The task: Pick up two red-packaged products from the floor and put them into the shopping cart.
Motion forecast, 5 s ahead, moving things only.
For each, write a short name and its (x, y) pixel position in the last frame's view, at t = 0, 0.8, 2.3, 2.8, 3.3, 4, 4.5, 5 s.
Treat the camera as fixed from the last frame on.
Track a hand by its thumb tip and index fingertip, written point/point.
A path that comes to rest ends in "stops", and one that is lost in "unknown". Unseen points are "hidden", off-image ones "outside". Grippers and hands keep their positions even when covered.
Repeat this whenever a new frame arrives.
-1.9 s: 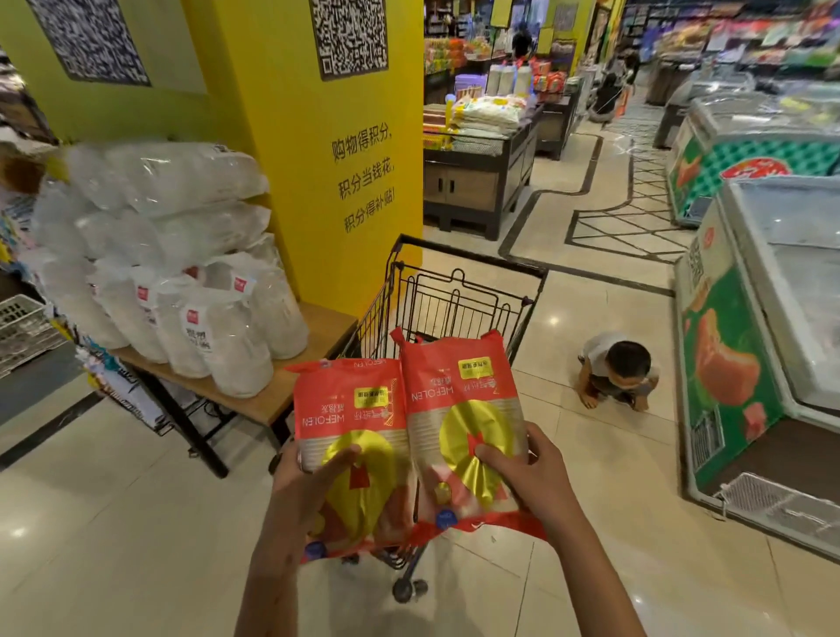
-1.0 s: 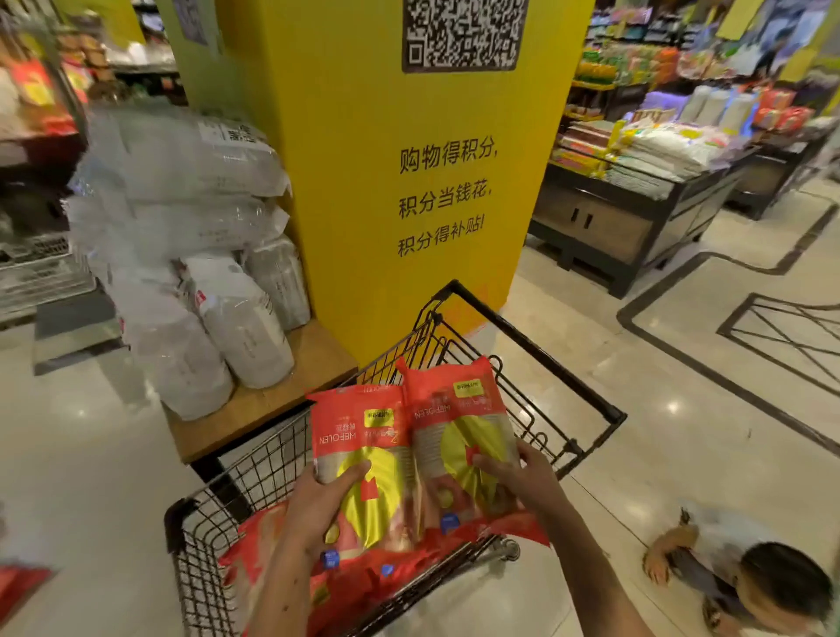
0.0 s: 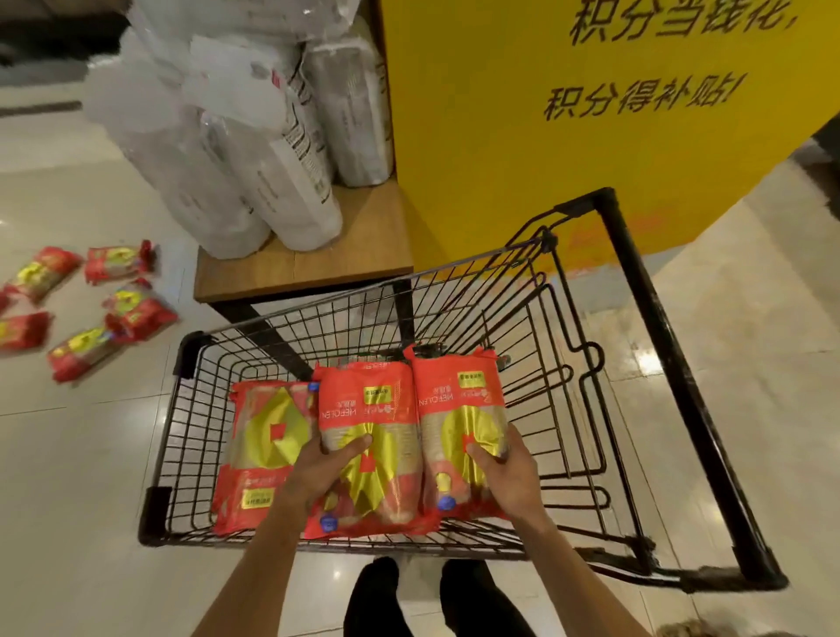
left hand: (371, 439)/(355, 429) (366, 367)/(339, 338) outside outside outside outside (62, 311)/(57, 305) (85, 332)/(82, 343)
right hand: (468, 445)/(486, 429) (435, 367)/(445, 346) outside outside outside outside (101, 283)/(115, 278) (127, 304)/(151, 302)

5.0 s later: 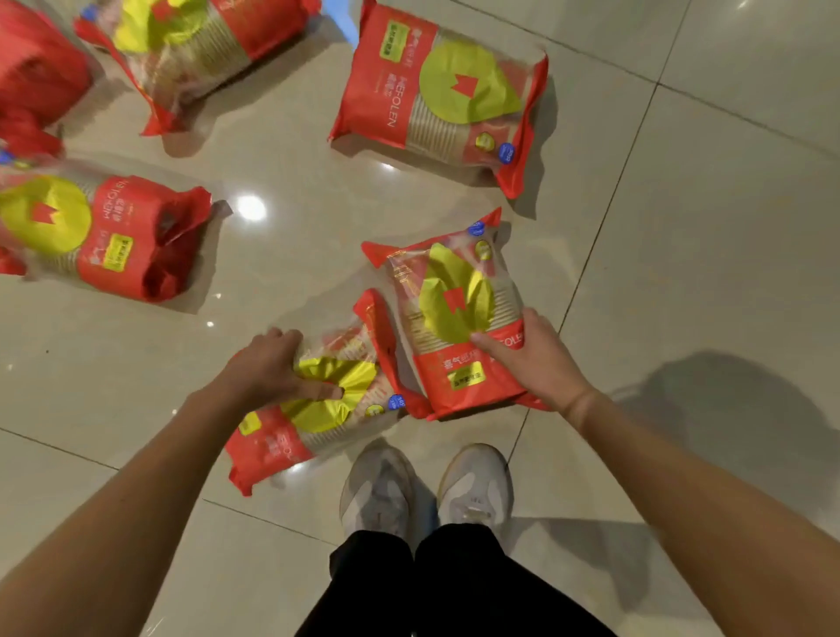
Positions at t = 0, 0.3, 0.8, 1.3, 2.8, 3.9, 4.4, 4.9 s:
red pack of paper cups: (319, 394) (265, 441) hidden hidden hidden hidden hidden hidden
red pack of paper cups: (455, 319) (531, 316) hidden hidden hidden hidden hidden hidden
left hand: (345, 397)/(300, 361) (284, 409)/(238, 387) unknown
right hand: (471, 334)/(506, 319) (574, 321)/(606, 325) unknown

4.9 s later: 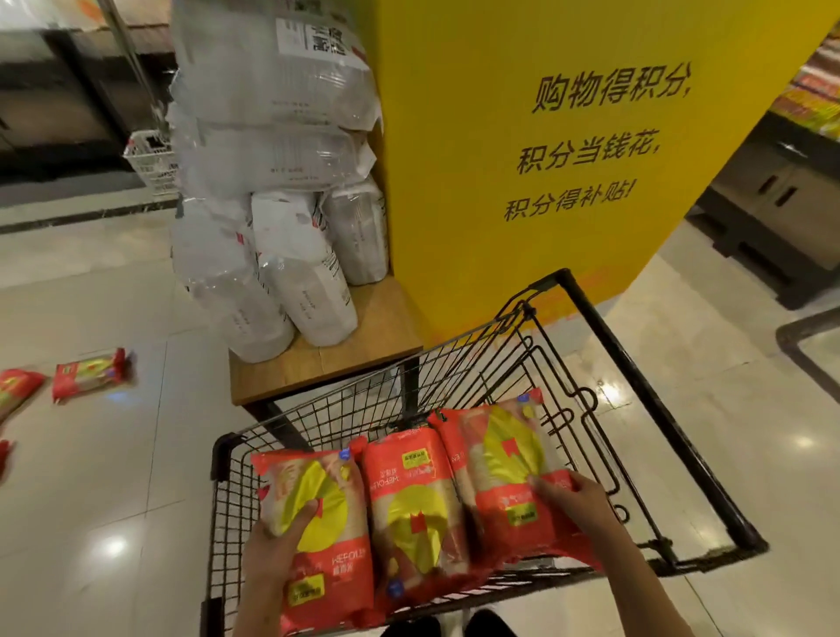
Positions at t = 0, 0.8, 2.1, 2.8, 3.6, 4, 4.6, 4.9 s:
red pack of paper cups: (315, 536) (332, 538) (321, 542) stops
left hand: (319, 505)/(295, 520) (334, 509)/(304, 525) outside outside outside outside outside outside
right hand: (528, 494)/(539, 487) (513, 476)/(530, 475) outside outside outside outside outside outside

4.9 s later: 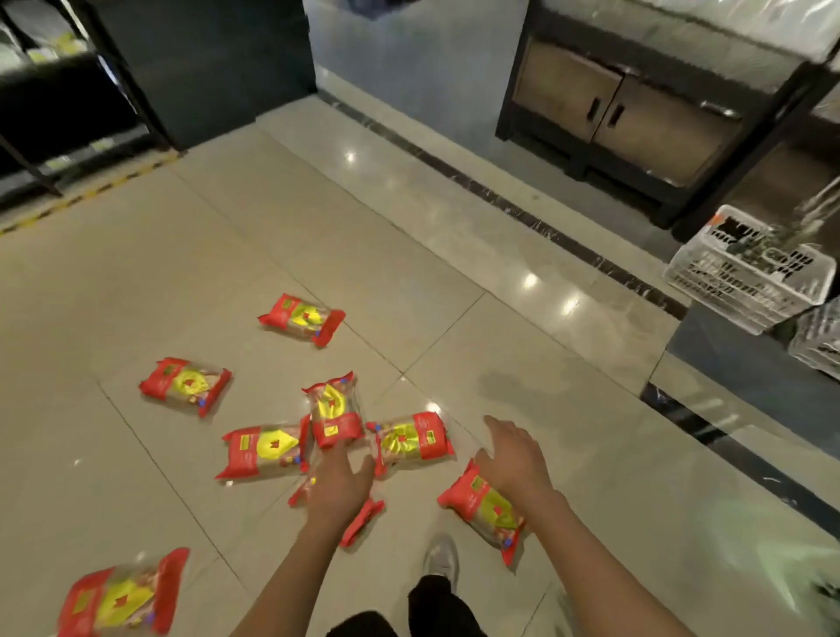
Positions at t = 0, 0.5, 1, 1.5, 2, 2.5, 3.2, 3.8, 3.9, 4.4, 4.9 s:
red pack of paper cups: (344, 510) (344, 510) (336, 497) (354, 494) (384, 416) (533, 292) outside hidden hidden hidden hidden
red pack of paper cups: (486, 510) (486, 510) (471, 510) (454, 489) (500, 445) (706, 400) outside hidden hidden hidden hidden
left hand: (373, 463)/(353, 450) (356, 499)/(345, 510) (344, 507)/(338, 513) (362, 498)/(349, 505) (388, 432)/(370, 412) (531, 305)/(503, 266) outside unknown
right hand: (481, 450)/(488, 421) (473, 491)/(487, 478) (455, 489)/(474, 481) (441, 465)/(459, 461) (516, 395)/(523, 410) (794, 321)/(789, 337) unknown

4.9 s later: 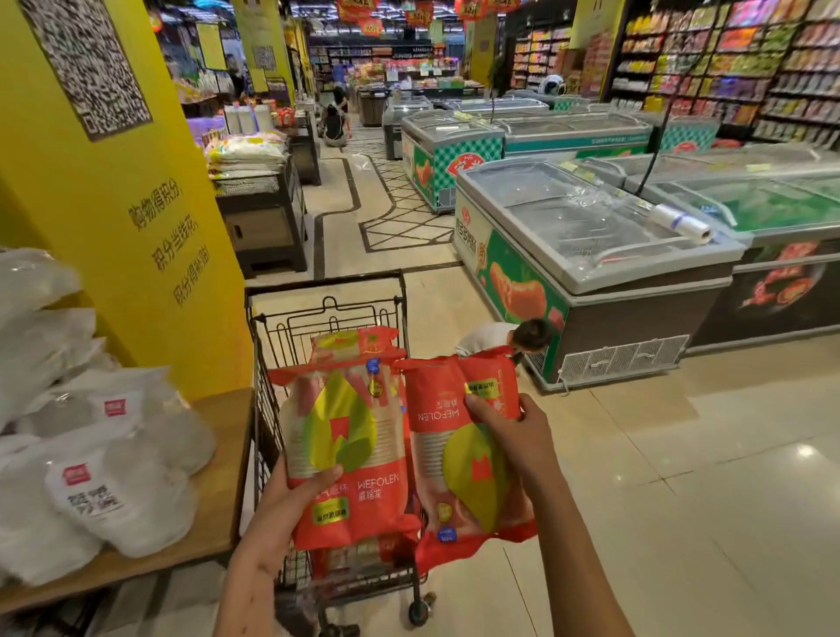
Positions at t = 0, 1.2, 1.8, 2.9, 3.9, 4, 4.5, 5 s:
red pack of paper cups: (345, 449) (352, 390) (358, 414) (360, 404) hidden hidden hidden hidden
red pack of paper cups: (466, 453) (390, 341) (359, 364) (364, 363) hidden hidden hidden hidden
left hand: (339, 478)/(319, 439) (358, 382)/(340, 410) (365, 404)/(359, 436) (351, 400)/(348, 438) (577, 625)/outside outside outside unknown
right hand: (469, 397)/(492, 391) (366, 319)/(370, 323) (331, 363)/(337, 358) (317, 351)/(308, 342) (517, 627)/outside outside outside unknown

